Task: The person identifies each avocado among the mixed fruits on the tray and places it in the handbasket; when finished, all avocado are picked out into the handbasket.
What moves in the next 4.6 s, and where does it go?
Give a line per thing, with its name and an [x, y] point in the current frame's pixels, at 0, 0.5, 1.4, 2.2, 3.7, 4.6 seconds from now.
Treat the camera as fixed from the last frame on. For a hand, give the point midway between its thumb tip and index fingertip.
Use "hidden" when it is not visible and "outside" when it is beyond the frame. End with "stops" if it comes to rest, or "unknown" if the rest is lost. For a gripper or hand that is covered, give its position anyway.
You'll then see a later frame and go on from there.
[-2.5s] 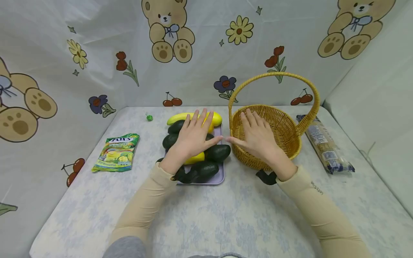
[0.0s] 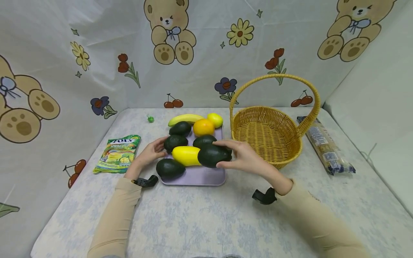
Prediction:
dark green avocado: [214, 156] [247, 136] [257, 149] [258, 151] [261, 154] [261, 154]
right hand: [218, 156] [252, 136] [260, 147] [260, 151] [218, 146] [216, 154]

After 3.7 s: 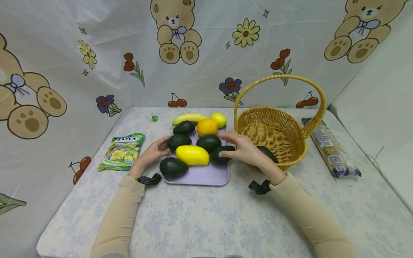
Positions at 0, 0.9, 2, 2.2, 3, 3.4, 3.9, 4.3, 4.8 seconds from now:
dark green avocado: [222, 156] [219, 158] [218, 164] [221, 157] [256, 129] [255, 132] [253, 139] [252, 141] [252, 142]
right hand: [222, 146] [219, 155] [217, 163] [221, 156] [257, 125] [257, 128] [254, 136] stops

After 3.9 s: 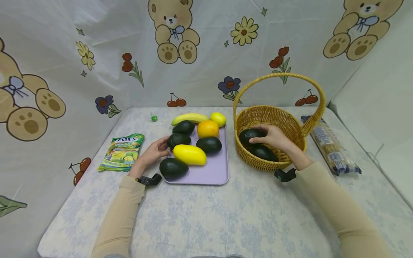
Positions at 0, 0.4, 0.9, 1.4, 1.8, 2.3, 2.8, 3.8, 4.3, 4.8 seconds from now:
dark green avocado: [209, 145] [209, 145] [209, 145] [209, 145] [209, 145] [208, 145] [209, 144] [207, 144] [234, 126] [268, 126]
right hand: [253, 134] [252, 137] [252, 137] [239, 136] [216, 142] [212, 139] [214, 141] [213, 140] [243, 123] [277, 123]

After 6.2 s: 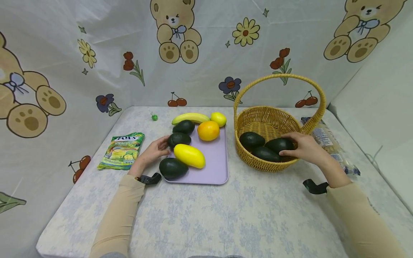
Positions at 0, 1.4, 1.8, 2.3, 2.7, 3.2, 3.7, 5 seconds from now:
dark green avocado: [174, 168] [174, 168] [174, 168] [172, 168] [173, 167] [173, 169] [175, 163] [255, 126]
right hand: [284, 145] [238, 140] [189, 151] [171, 164] [173, 165] [173, 168] [174, 161] [256, 123]

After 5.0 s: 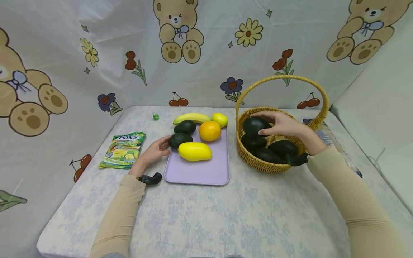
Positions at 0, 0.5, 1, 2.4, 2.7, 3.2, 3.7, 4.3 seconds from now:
right hand: [258, 125] [258, 117] [253, 122] [266, 108] [262, 102] [213, 118] [188, 125] [181, 133]

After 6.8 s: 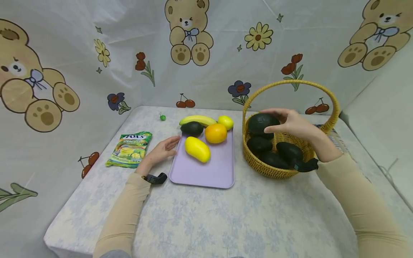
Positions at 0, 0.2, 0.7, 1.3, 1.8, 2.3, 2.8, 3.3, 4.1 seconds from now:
dark green avocado: [263, 124] [277, 123] [287, 127] [285, 131] [281, 137] [280, 140] stops
right hand: [265, 121] [279, 119] [289, 123] [287, 129] [282, 135] [280, 139] [280, 138] [280, 130] [247, 112]

